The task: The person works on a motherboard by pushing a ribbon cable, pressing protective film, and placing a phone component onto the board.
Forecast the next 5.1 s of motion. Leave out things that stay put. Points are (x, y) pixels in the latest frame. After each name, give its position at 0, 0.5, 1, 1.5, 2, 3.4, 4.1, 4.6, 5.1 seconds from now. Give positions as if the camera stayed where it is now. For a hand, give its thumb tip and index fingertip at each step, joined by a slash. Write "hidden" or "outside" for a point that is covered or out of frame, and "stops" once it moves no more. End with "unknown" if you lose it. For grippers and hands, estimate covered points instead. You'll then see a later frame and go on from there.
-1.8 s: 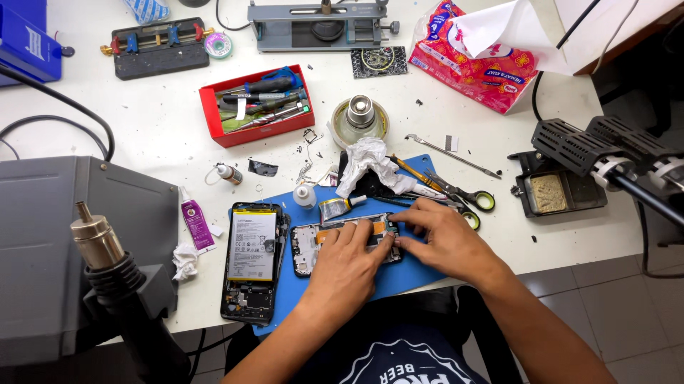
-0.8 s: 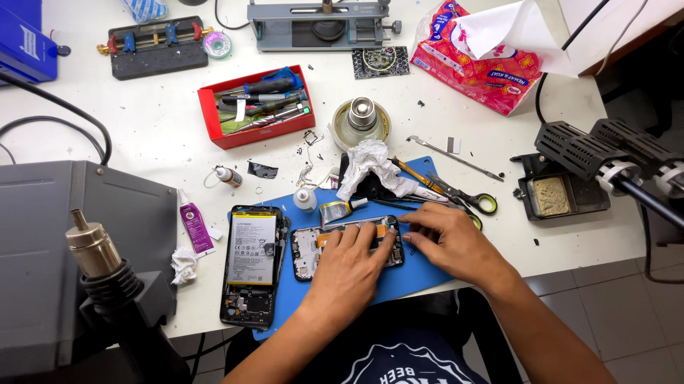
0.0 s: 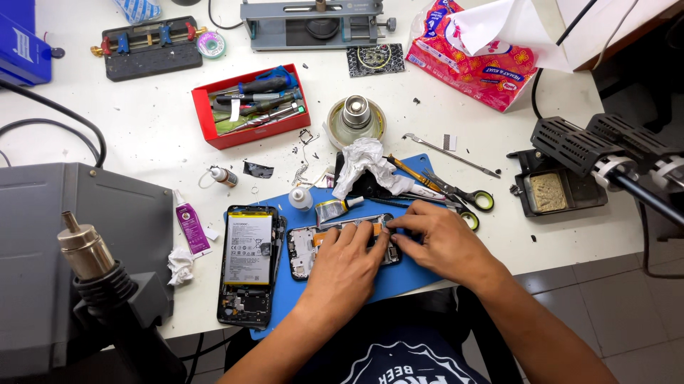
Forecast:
left hand: (371, 254)/(384, 229) (365, 262)/(388, 237) (375, 263)/(394, 236) (364, 258)/(373, 250) (371, 251)/(384, 232) stops

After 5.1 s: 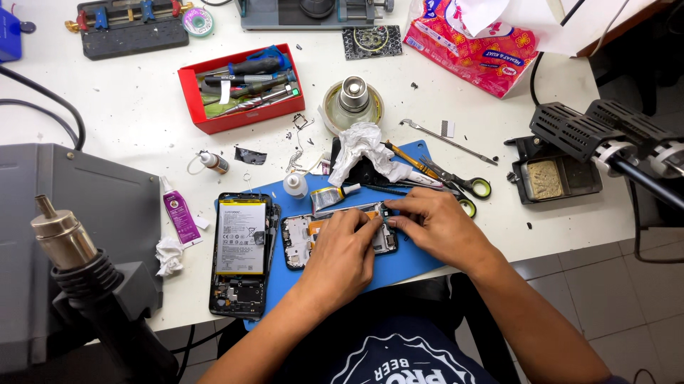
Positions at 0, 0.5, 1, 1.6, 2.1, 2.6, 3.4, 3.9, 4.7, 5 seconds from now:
left hand: (368, 243)/(381, 220) (369, 245)/(381, 220) (369, 244)/(380, 218) (370, 243)/(380, 216) (372, 240)/(383, 220) (368, 251)/(384, 219) (363, 241)/(372, 224) (362, 242)/(373, 222) (368, 247)/(376, 222) (367, 254)/(372, 235)
right hand: (393, 217)/(383, 205) (391, 218)/(381, 209) (393, 220)/(387, 207) (393, 218)/(386, 212) (392, 222)/(388, 218) (400, 226)/(383, 211) (393, 230)/(385, 221) (393, 230)/(386, 223) (388, 226)/(386, 221) (388, 228)/(382, 211)

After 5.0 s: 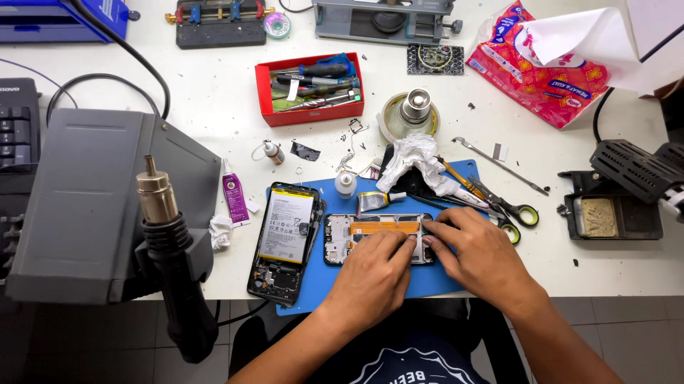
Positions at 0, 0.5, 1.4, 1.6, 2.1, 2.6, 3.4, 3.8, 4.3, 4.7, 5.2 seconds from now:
black phone body with white and yellow battery: (284, 242) (284, 242) (284, 242) (284, 242) (288, 235) (294, 230) (271, 221) (284, 223) (275, 218) (270, 219) (267, 218)
black phone motherboard: hidden hidden hidden hidden hidden hidden (299, 218) (299, 218) (299, 218) (293, 220) (286, 222)
left hand: (407, 260)/(414, 242) (405, 259)/(407, 246) (387, 269)/(393, 247) (383, 258)/(388, 240) (290, 215)/(289, 202) (310, 245)/(269, 200) (283, 230)/(248, 198) (296, 231)/(260, 197) (286, 228)/(247, 197) (279, 228)/(226, 195) (277, 229)/(216, 200)
right hand: (428, 239)/(424, 221) (422, 238)/(419, 217) (409, 231)/(409, 205) (409, 229)/(405, 206) (397, 228)/(392, 213) (376, 238)/(373, 225) (382, 239)/(378, 225) (378, 242)/(375, 228) (334, 258)/(330, 243) (298, 227)/(298, 224) (294, 230)/(300, 212)

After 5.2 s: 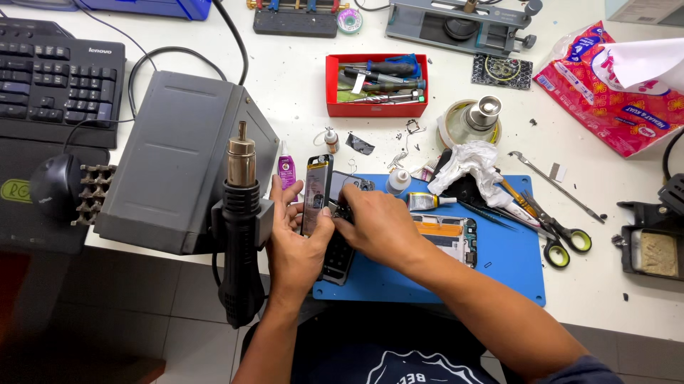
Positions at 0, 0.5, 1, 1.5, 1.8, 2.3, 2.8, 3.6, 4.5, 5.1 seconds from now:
black phone body with white and yellow battery: (315, 203) (314, 205) (310, 212) (314, 216) stops
black phone motherboard: (340, 207) (360, 221) (392, 218) (400, 220) (396, 221) (406, 225) (364, 202) (367, 220) (379, 217) (374, 221)
left hand: (325, 214)/(272, 178) (331, 213)/(271, 176) (328, 217)/(276, 174) (336, 220)/(297, 178) (350, 221)/(308, 185) (367, 227)/(357, 200) (358, 218)/(363, 220) (349, 213)/(358, 213) (365, 223)/(372, 222) (359, 219)/(367, 221)
right hand: (340, 218)/(347, 202) (376, 227)/(382, 228) (411, 221)/(416, 227) (418, 222)/(423, 230) (416, 221)/(421, 229) (431, 227)/(439, 234) (407, 212)/(404, 201) (399, 227)/(391, 217) (381, 235)/(389, 207) (395, 226)/(385, 218)

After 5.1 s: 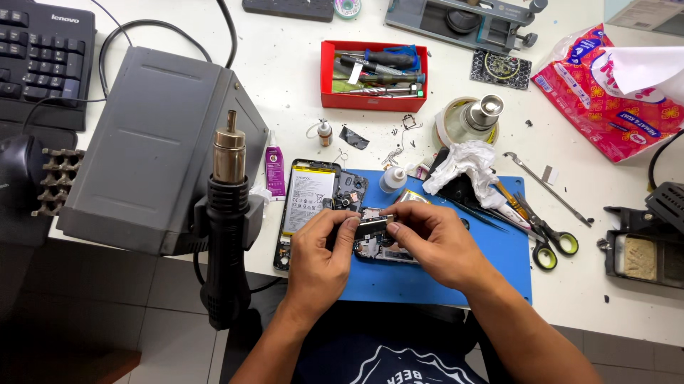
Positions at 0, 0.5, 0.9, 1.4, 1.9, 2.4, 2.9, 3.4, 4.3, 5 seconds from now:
black phone motherboard: (370, 224) (370, 226) (372, 226) (374, 220) (376, 221) (373, 218) (370, 209) (368, 213) (370, 220) (354, 220)
left hand: (352, 220)/(361, 221) (354, 215)/(362, 217) (357, 216)/(366, 217) (368, 217)/(372, 213) (375, 210)/(371, 202) (374, 205)/(373, 191) (382, 214)/(371, 185) (383, 223)/(361, 177) (369, 230)/(358, 196) (352, 226)/(343, 199)
right hand: (388, 226)/(377, 218) (395, 218)/(381, 214) (385, 231)/(378, 224) (385, 226)/(381, 218) (395, 222)/(386, 214) (384, 233)/(379, 226) (379, 228)/(376, 219) (379, 236)/(375, 225) (385, 234)/(380, 218) (383, 243)/(376, 234)

